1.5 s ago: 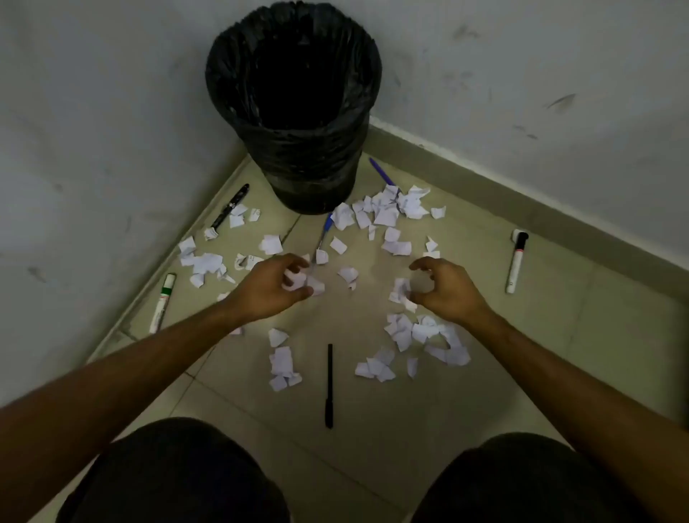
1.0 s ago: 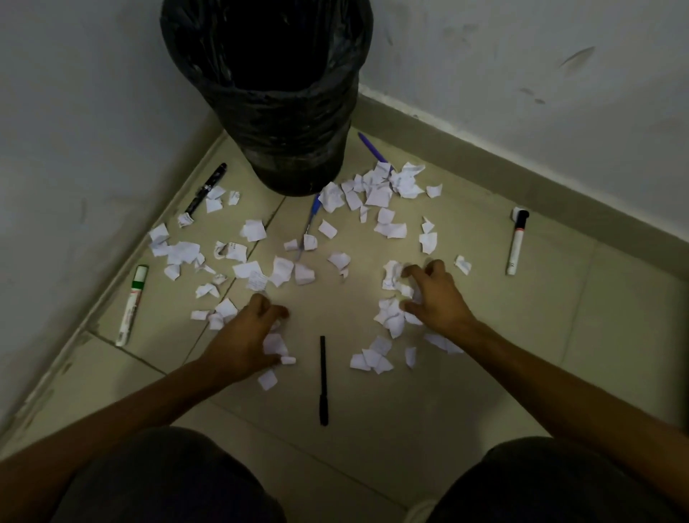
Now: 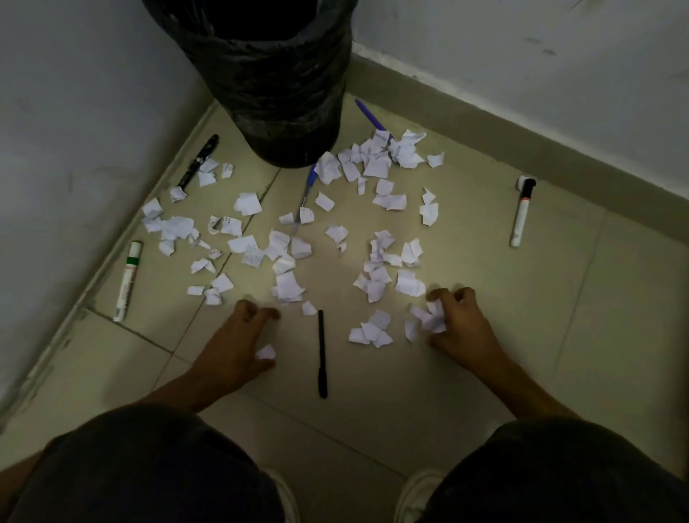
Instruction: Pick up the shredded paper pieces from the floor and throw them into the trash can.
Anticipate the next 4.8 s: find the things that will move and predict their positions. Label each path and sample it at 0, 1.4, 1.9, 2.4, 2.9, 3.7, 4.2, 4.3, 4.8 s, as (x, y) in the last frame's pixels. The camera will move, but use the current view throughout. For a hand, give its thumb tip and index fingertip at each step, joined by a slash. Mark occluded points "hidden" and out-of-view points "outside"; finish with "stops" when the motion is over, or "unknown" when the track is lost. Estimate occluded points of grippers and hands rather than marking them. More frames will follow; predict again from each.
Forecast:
shredded white paper pieces: (375, 275) (363, 204) outside (240, 25) (334, 237) (329, 249) (321, 253) (323, 254) (311, 255)
left hand: (279, 358)/(277, 315) (290, 203)/(291, 193) outside outside (284, 282)/(282, 246) (253, 270)/(220, 225) (235, 303)/(209, 262) (233, 308)/(217, 276) (296, 283)/(269, 223)
right hand: (419, 330)/(424, 302) (355, 199)/(368, 204) outside outside (362, 248)/(361, 216) (364, 253)/(367, 211) (385, 295)/(387, 246) (391, 302)/(389, 265) (337, 301)/(329, 231)

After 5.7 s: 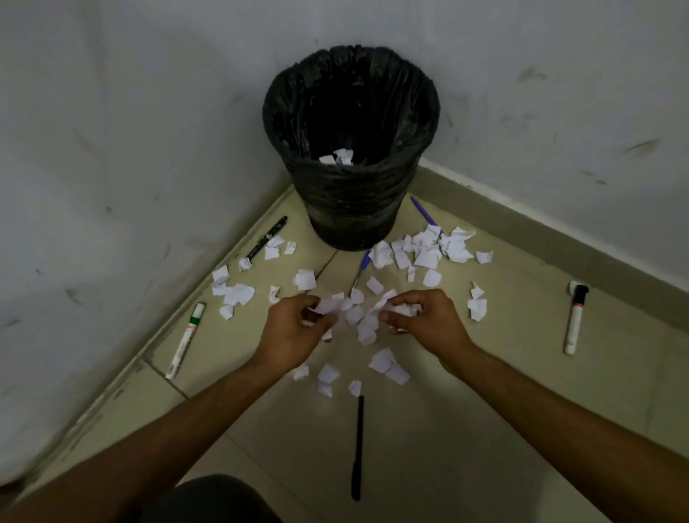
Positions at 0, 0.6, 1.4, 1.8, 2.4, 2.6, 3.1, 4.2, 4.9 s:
shredded white paper pieces: (361, 311) (368, 131) (334, 158) (362, 308) (356, 304) (356, 300) (359, 310) (340, 332) (339, 317)
left hand: (332, 315)/(329, 308) (336, 118)/(326, 134) (264, 128)/(281, 107) (245, 290)/(232, 266) (274, 294)/(254, 269) (283, 309)/(270, 286) (298, 296)/(296, 275) (336, 362)/(331, 290) (317, 307)/(319, 300)
right hand: (384, 317)/(386, 307) (390, 122)/(397, 116) (350, 127)/(341, 109) (370, 286)/(364, 267) (381, 338)/(372, 322) (381, 340)/(371, 323) (380, 359)/(377, 310) (353, 351)/(350, 306) (359, 312)/(360, 308)

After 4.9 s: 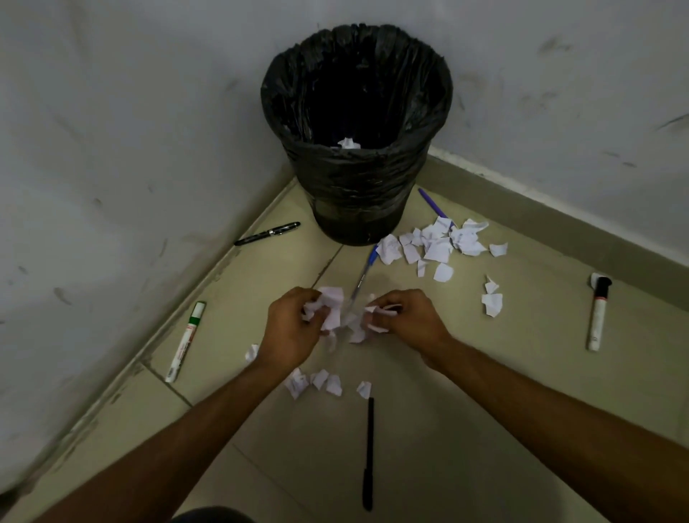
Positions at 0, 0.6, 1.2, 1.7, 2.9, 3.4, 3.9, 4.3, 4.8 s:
shredded white paper pieces: (347, 315) (367, 78) (351, 316) (347, 364) (441, 243) (427, 267) (410, 327) stops
left hand: (323, 304)/(325, 296) (339, 93)/(348, 63) (314, 254)/(290, 221) (350, 381)/(343, 353) (403, 323)/(407, 296) (386, 325)/(391, 304) (367, 327)/(370, 307) (367, 323)/(368, 305) (368, 325)/(370, 312)
right hand: (368, 309)/(369, 304) (381, 66)/(379, 67) (406, 202)/(398, 188) (383, 420)/(365, 408) (475, 246)/(477, 227) (423, 248)/(423, 223) (399, 271)/(398, 246) (402, 266)/(391, 247) (407, 267)/(392, 250)

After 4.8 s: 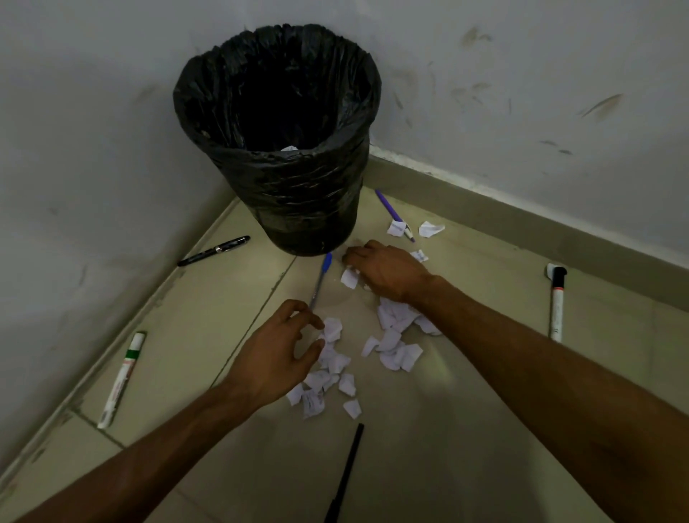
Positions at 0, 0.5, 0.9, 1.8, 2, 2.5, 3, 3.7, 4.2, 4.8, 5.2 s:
shredded white paper pieces: (371, 340) (379, 337) (379, 332) (366, 348) (360, 345) (371, 308) (334, 87) (280, 142) (362, 340) (368, 352) (366, 321)
left hand: (321, 342)/(323, 327) (323, 343)/(325, 327) (317, 348)/(321, 332) (350, 409)/(349, 323) (353, 377)/(354, 330) (349, 314)/(353, 310) (297, 99)/(295, 91) (253, 93)/(240, 35) (301, 415)/(297, 377) (368, 388)/(364, 358) (367, 357)/(355, 279)
right hand: (362, 274)/(347, 258) (366, 271)/(376, 242) (435, 241)/(434, 227) (376, 392)/(368, 315) (369, 361)/(365, 327) (387, 306)/(399, 301) (335, 94)/(342, 84) (289, 99)/(283, 65) (403, 359)/(404, 312) (378, 370)/(376, 334) (371, 341)/(363, 266)

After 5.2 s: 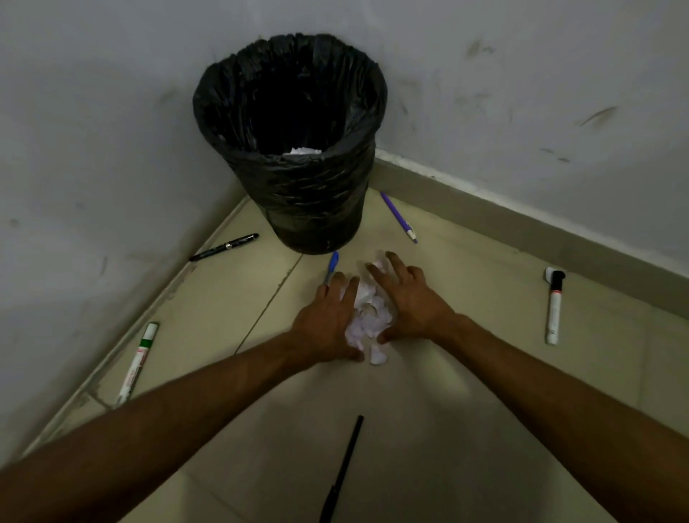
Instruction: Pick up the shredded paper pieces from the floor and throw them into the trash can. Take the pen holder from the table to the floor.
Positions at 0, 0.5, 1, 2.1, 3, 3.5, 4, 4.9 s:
shredded white paper pieces: (368, 318) (370, 331) (366, 317) (301, 154) stops
left hand: (368, 352)/(359, 277) (364, 337)/(361, 321) (356, 315)/(352, 316) (298, 116)/(298, 134) (338, 272)/(341, 271) (229, 43)/(246, 45) outside unknown
right hand: (373, 337)/(367, 265) (371, 369)/(362, 305) (368, 320)/(373, 326) (392, 155)/(371, 147) (359, 311)/(358, 307) (295, 71)/(296, 72) outside unknown

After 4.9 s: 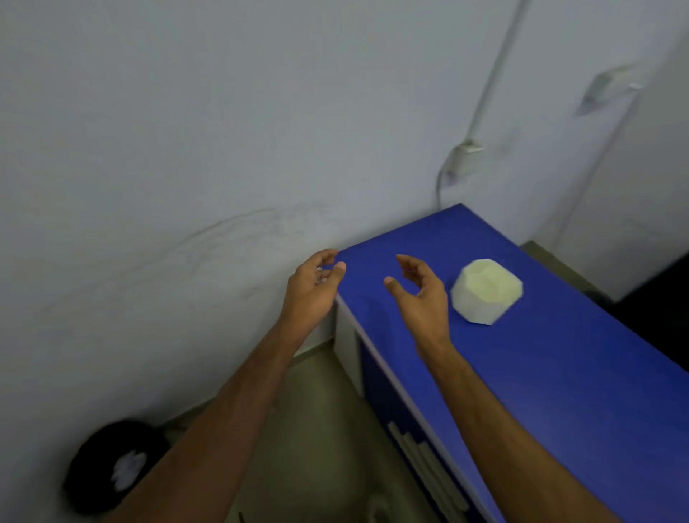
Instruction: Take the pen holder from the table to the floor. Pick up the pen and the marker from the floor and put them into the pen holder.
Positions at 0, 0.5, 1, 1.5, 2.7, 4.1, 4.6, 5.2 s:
white faceted pen holder: (487, 291) (497, 283) (434, 283) (185, 405) (196, 475) stops
slim black pen: outside outside outside outside outside outside (195, 469) (179, 474)
white marker with green band: outside outside outside outside outside outside (160, 512) (179, 481)
left hand: (341, 262)/(337, 250) (447, 256)/(437, 245) (386, 278)/(376, 267) (119, 454)/(110, 445) (167, 512)/(158, 509) outside (152, 500)/(149, 495) (178, 479)/(171, 478)
right hand: (388, 278)/(399, 258) (481, 295)/(514, 264) (417, 309)/(436, 267) (194, 444)/(199, 373) (214, 480)/(190, 460) outside (183, 467)/(184, 467) (173, 470)/(170, 468)

